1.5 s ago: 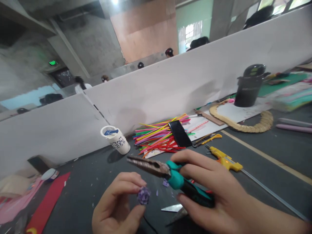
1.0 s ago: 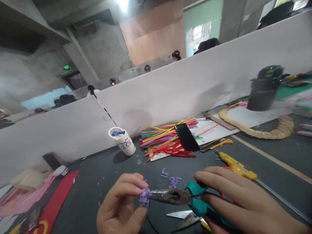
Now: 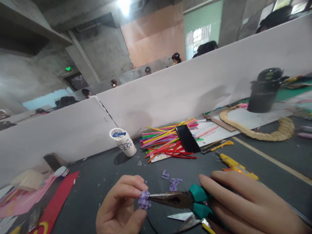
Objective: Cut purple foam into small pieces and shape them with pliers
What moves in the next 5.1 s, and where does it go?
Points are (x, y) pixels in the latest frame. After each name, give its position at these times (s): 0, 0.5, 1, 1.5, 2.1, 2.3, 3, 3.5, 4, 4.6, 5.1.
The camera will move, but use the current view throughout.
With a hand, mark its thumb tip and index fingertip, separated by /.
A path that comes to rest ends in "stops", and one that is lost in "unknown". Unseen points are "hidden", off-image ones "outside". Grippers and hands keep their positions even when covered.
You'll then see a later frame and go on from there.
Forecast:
teal-handled needle-nose pliers: (189, 201) (189, 199) (194, 193) (186, 198) (185, 198) (186, 197) (186, 198) (187, 198) (190, 195) (186, 197) (187, 197)
left hand: (145, 204)/(143, 197) (146, 203)/(143, 198) (141, 198)/(139, 189) (147, 200)/(141, 191) (146, 201)/(141, 192) (146, 201)/(140, 191) (145, 202)/(139, 193) (146, 200)/(141, 193) (141, 201)/(140, 190) (146, 203)/(144, 194) (145, 200)/(143, 194)
right hand: (217, 206)/(207, 208) (219, 202)/(200, 203) (220, 204)/(212, 203) (214, 207)/(202, 209) (212, 207)/(203, 211) (211, 206)/(201, 210) (213, 206)/(202, 205) (219, 205)/(204, 206) (213, 204)/(200, 206) (215, 203)/(203, 210) (217, 205)/(207, 211)

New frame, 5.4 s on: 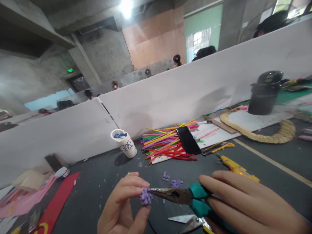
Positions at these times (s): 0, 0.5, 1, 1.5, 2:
teal-handled needle-nose pliers: (188, 197) (188, 198) (194, 192) (186, 202) (185, 199)
left hand: (144, 198)/(144, 194) (145, 199)/(145, 195) (138, 205)/(141, 191) stops
right hand: (215, 205)/(207, 207) (223, 202)/(195, 185) (217, 204)/(207, 203) (207, 209)/(201, 211) (207, 207)/(199, 212)

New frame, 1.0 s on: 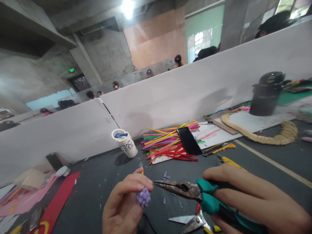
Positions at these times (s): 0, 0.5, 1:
teal-handled needle-nose pliers: (196, 192) (188, 202) (186, 199)
right hand: (219, 204)/(208, 203) (209, 209)/(202, 211) (209, 208)/(200, 212)

